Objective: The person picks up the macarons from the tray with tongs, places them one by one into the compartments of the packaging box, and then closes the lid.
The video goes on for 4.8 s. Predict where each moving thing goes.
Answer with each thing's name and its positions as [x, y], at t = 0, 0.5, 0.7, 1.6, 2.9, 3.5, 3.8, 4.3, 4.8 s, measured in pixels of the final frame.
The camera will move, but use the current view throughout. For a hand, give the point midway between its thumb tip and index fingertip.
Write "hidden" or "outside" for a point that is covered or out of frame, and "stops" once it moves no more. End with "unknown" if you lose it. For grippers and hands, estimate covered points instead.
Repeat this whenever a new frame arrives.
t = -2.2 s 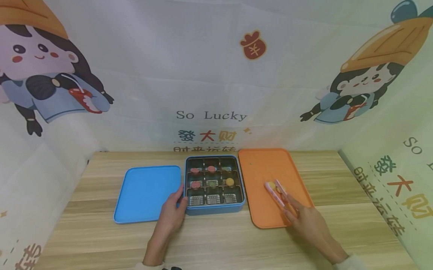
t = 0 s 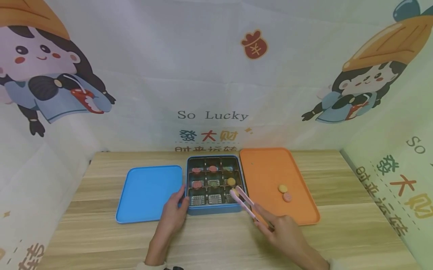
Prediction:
pink-tipped metal tongs: [253, 211] [253, 210] [258, 207] [296, 206] [257, 208] [245, 210] [241, 211] stops
yellow macaron: [283, 189] [283, 189] [283, 189] [283, 188] [240, 189] [227, 191] [223, 194] stops
right hand: [247, 208] [248, 207] [252, 206] [284, 201] [252, 209] [240, 209] [237, 210] stops

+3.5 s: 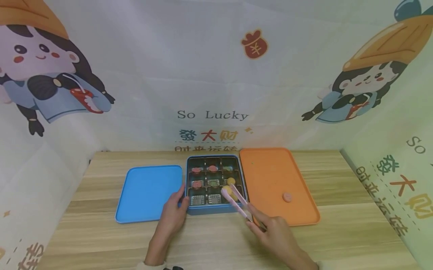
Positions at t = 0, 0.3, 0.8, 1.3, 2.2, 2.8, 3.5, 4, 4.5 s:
pink-tipped metal tongs: [245, 210] [241, 211] [240, 212] [240, 212] [286, 209] [302, 216] [299, 215] [284, 210] [270, 209]
yellow macaron: [227, 191] [223, 194] [222, 194] [220, 196] [216, 199] stops
pink macaron: [287, 197] [287, 197] [287, 197] [287, 197] [287, 197] [290, 198] [287, 196] [272, 191] [257, 189]
right hand: [240, 209] [237, 210] [236, 210] [235, 211] [277, 209] [291, 213] [289, 212] [277, 209] [262, 209]

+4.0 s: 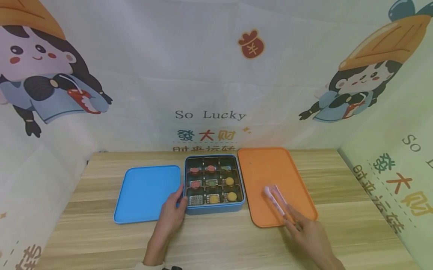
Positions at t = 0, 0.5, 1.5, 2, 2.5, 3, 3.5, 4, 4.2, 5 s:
pink-tipped metal tongs: [282, 208] [268, 208] [238, 210] [230, 211] [223, 211] [216, 211] [215, 211] [231, 205] [252, 200] [284, 206]
pink macaron: [270, 191] [255, 189] [223, 192] [214, 193] [205, 194] [198, 194] [193, 200] stops
right hand: [275, 208] [261, 208] [234, 210] [227, 211] [219, 211] [212, 210] [212, 210] [228, 204] [246, 199] [278, 212]

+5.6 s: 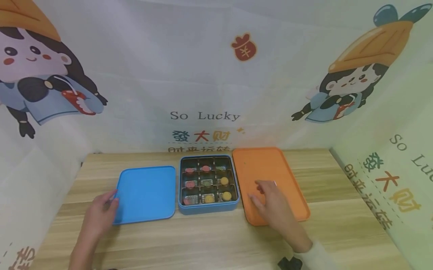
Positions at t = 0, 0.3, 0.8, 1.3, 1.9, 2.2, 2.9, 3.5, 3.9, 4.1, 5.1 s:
blue box lid: [145, 194] [145, 194] [145, 194] [146, 194] [140, 192] [137, 188] [144, 181] [158, 177] [169, 176] [178, 174] [192, 158]
left hand: [118, 189] [110, 185] [109, 183] [118, 181] [109, 182] [105, 179] [114, 177] [131, 176] [140, 173] [145, 168] [155, 155]
right hand: [244, 187] [194, 184] [158, 187] [158, 189] [151, 185] [154, 180] [171, 168] [186, 167] [196, 164] [203, 162] [221, 152]

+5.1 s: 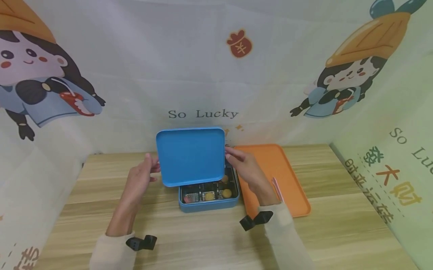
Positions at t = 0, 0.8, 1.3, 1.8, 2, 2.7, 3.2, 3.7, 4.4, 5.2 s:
blue box lid: [191, 157] [195, 158] [202, 160] [206, 169] [207, 173] [208, 176] [207, 178] [207, 178] [208, 178] hidden
left hand: [154, 154] [161, 165] [168, 165] [175, 172] [176, 174] [177, 178] [179, 179] [180, 178] [182, 158] unknown
right hand: [220, 150] [224, 155] [227, 159] [228, 168] [228, 170] [228, 172] [226, 169] [226, 169] [221, 153] unknown

